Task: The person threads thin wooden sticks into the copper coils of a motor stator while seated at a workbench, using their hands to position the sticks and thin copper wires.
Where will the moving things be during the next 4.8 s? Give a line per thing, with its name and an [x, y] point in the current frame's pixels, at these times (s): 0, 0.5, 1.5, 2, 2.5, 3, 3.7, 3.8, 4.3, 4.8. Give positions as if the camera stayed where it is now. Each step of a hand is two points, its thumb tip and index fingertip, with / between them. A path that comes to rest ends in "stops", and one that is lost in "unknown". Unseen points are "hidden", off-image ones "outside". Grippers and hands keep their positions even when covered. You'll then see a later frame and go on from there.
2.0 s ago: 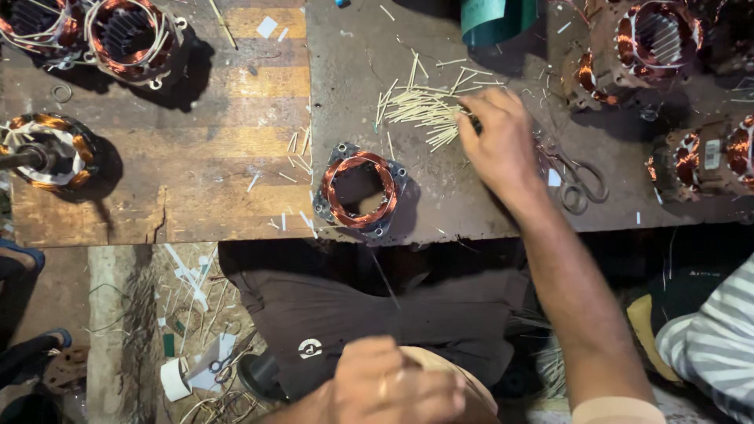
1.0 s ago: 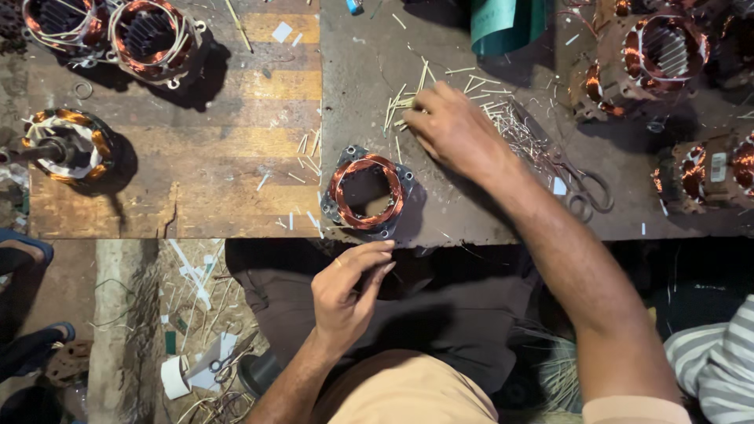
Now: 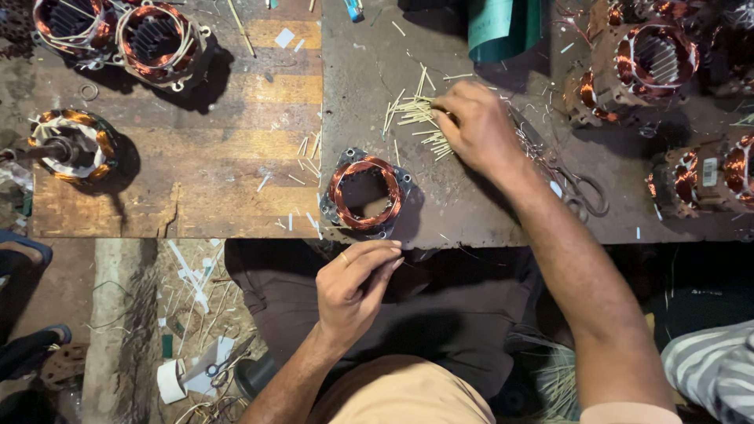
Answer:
thin cream sleeve stick: hidden [441, 100] [490, 292] [435, 267] [377, 231] [369, 232] [377, 230] hidden hidden hidden
left hand: [397, 259]/[395, 250] [402, 262]/[399, 253] [435, 283]/[433, 271] [412, 261]/[409, 249] [452, 321]/[456, 310] [353, 247]/[324, 215] [391, 259]/[394, 246] [391, 250]/[391, 242] [399, 232]/[409, 209] [394, 239]/[409, 217]
right hand: [434, 114]/[436, 104] [439, 108]/[440, 99] [496, 286]/[530, 276] [445, 269]/[481, 236] [383, 247]/[389, 239] [409, 234]/[411, 217] [412, 251]/[415, 242] [461, 210]/[458, 195] [431, 262]/[436, 256] [491, 246]/[499, 243]

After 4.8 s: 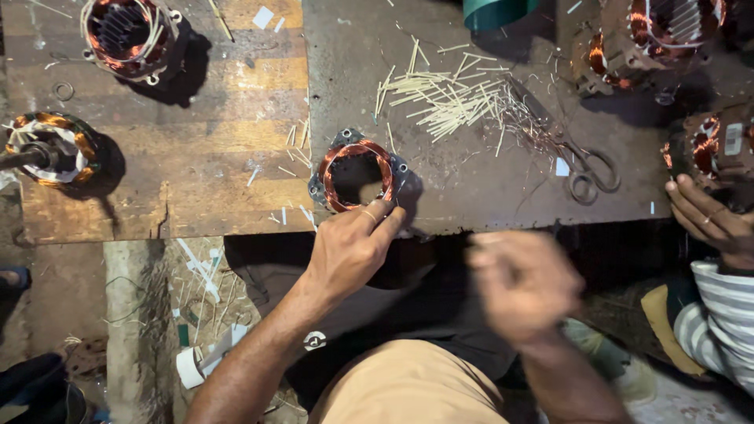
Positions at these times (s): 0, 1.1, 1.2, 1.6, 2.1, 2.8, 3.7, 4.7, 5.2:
right hand: [482, 241]/[490, 238] [467, 218]/[473, 211] [429, 226]/[431, 218] [421, 225]/[424, 219] [420, 227]/[424, 220] [423, 233]/[426, 223] [407, 246]/[412, 239] [418, 238]/[429, 238] [423, 236]/[428, 228]

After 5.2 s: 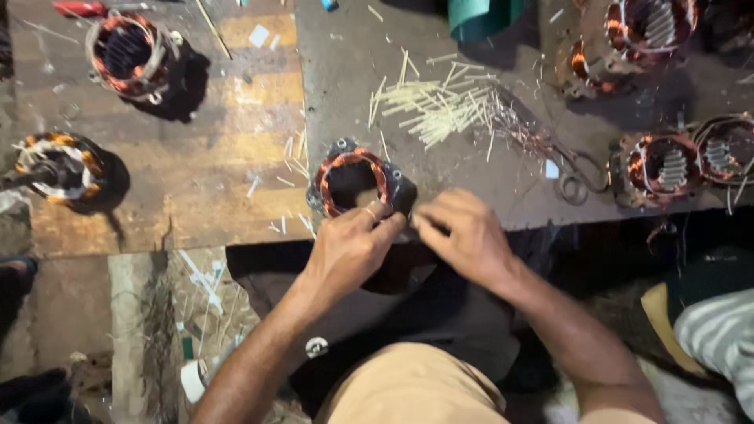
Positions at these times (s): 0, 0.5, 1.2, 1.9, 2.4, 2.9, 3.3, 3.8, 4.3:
left hand: [389, 236]/[399, 220] [391, 230]/[403, 210] [392, 232]/[402, 216] [389, 232]/[402, 214] [378, 271]/[347, 237] [340, 254]/[333, 243] [375, 238]/[373, 226] [398, 394]/[416, 379] [367, 255]/[359, 240]
right hand: [421, 230]/[426, 222] [456, 234]/[456, 220] [420, 235]/[426, 232] [531, 147]/[547, 127] [408, 191]/[405, 163] [366, 223]/[371, 207] [417, 270]/[419, 257] [452, 127]/[453, 112] [434, 108]/[436, 99]

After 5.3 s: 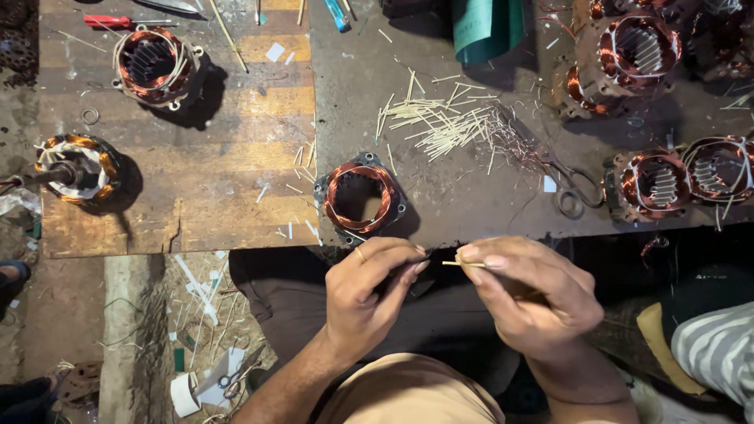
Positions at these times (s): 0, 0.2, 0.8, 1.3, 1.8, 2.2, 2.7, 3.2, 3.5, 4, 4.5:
thin cream sleeve stick: [464, 264] [457, 260] [456, 262] [444, 260] [453, 269] [439, 263] [409, 245] [377, 235] [377, 235] [371, 231] hidden
left hand: [418, 262]/[417, 252] [420, 263]/[418, 253] [423, 264]/[419, 254] [421, 265]/[419, 255] [417, 265]/[413, 255] [419, 265]/[415, 253] [413, 263]/[406, 234] [406, 319]/[393, 296] [368, 265]/[330, 223] [379, 248]/[376, 236] [395, 229]/[401, 208]
right hand: [472, 263]/[493, 251] [464, 261]/[482, 249] [461, 266]/[479, 253] [451, 264]/[464, 250] [463, 273]/[479, 262] [448, 267]/[461, 254] [421, 254]/[440, 212] [408, 226]/[408, 213] [412, 210]/[409, 197] [452, 179]/[448, 180] [485, 243]/[479, 240]

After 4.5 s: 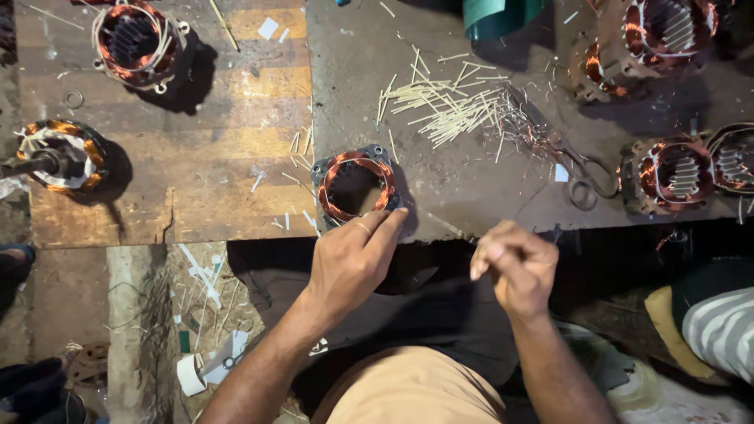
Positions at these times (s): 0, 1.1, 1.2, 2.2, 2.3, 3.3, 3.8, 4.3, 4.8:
small metal scraper blade: hidden [443, 243] [441, 242] [431, 220] hidden hidden hidden hidden hidden
right hand: [494, 247]/[487, 243] [434, 244]/[436, 235] [436, 245]/[437, 236] [424, 231]/[426, 222] [421, 234]/[423, 224] [414, 232]/[417, 226] [411, 236]/[414, 229] [414, 241]/[417, 232] [418, 243]/[422, 236]

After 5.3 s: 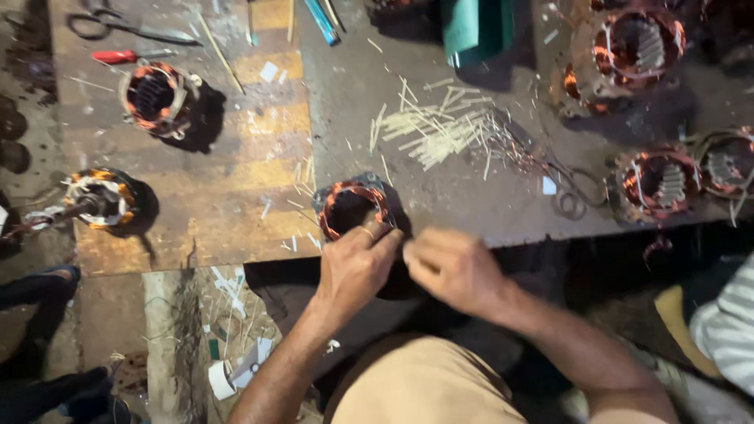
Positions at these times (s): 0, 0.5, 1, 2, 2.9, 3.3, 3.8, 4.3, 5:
small metal scraper blade: hidden hidden [515, 207] hidden [426, 252] [420, 214] [394, 182] [427, 226] [397, 248]
left hand: [389, 246]/[398, 231] [393, 245]/[400, 234] [395, 243]/[399, 231] [395, 241]/[402, 228] [396, 253]/[401, 239] [422, 290]/[430, 280] [400, 310]/[316, 266] [394, 226]/[387, 166] [361, 289]/[322, 251]
right hand: [414, 255]/[417, 250] [418, 252]/[420, 246] [497, 214]/[503, 208] [411, 258]/[414, 248] [425, 259]/[424, 248] [423, 221]/[418, 208] [395, 196]/[390, 187] [426, 228]/[415, 222] [401, 258]/[394, 249]

